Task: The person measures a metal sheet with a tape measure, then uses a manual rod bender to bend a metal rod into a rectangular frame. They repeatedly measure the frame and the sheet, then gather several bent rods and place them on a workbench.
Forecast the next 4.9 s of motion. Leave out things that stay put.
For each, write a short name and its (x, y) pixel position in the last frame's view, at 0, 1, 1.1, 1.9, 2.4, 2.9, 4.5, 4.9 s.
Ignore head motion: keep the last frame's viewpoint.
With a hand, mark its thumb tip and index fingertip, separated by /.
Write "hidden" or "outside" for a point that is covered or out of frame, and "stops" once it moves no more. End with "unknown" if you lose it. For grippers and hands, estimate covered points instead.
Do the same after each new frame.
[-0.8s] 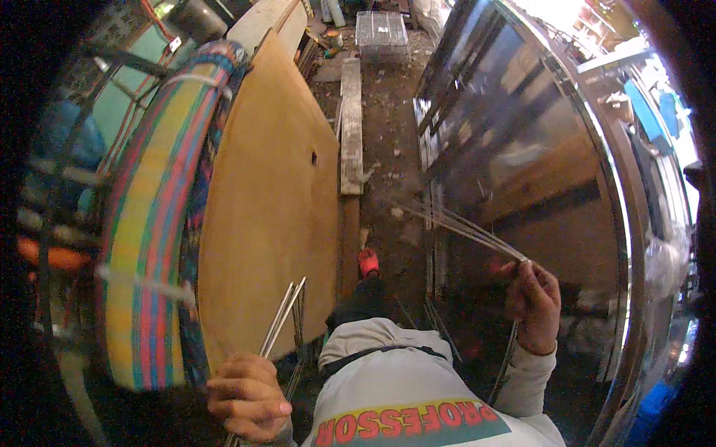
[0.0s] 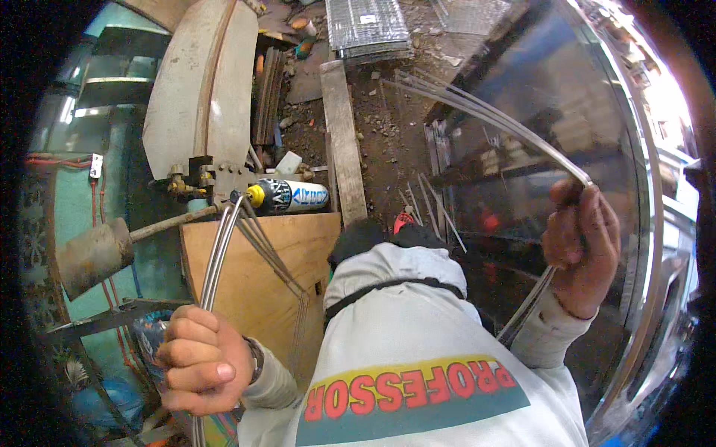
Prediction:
bundle of large rectangular metal rod frames: (470, 190) outside outside outside hidden hidden hidden hidden
bundle of small rectangular metal rod frames: (248, 307) outside outside hidden hidden hidden hidden hidden
right hand: (597, 186)/(555, 186) outside outside outside unknown

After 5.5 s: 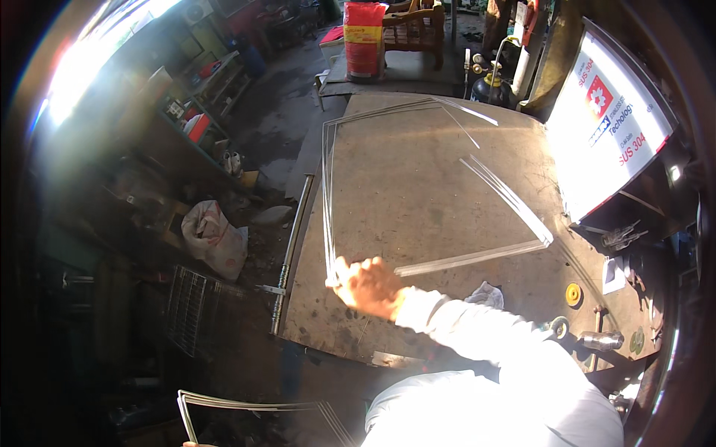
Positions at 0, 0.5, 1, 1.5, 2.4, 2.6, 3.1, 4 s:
bundle of large rectangular metal rod frames: (420, 184) (404, 193) (391, 190) stops
bundle of small rectangular metal rod frames: (263, 425) (253, 405) (221, 395) (428, 375) (394, 187) (387, 185) (390, 197) (390, 197)
left hand: outside outside (111, 426)/(142, 439) outside (380, 230)/(388, 234) (370, 227)/(380, 230) (374, 412)/(367, 406) outside
right hand: (331, 282)/(339, 268) (322, 280)/(326, 273) (354, 305)/(357, 298) (477, 290)/(425, 315) (473, 265)/(467, 263) (481, 336)/(479, 335) (467, 392)/(465, 388) outside/(460, 438)

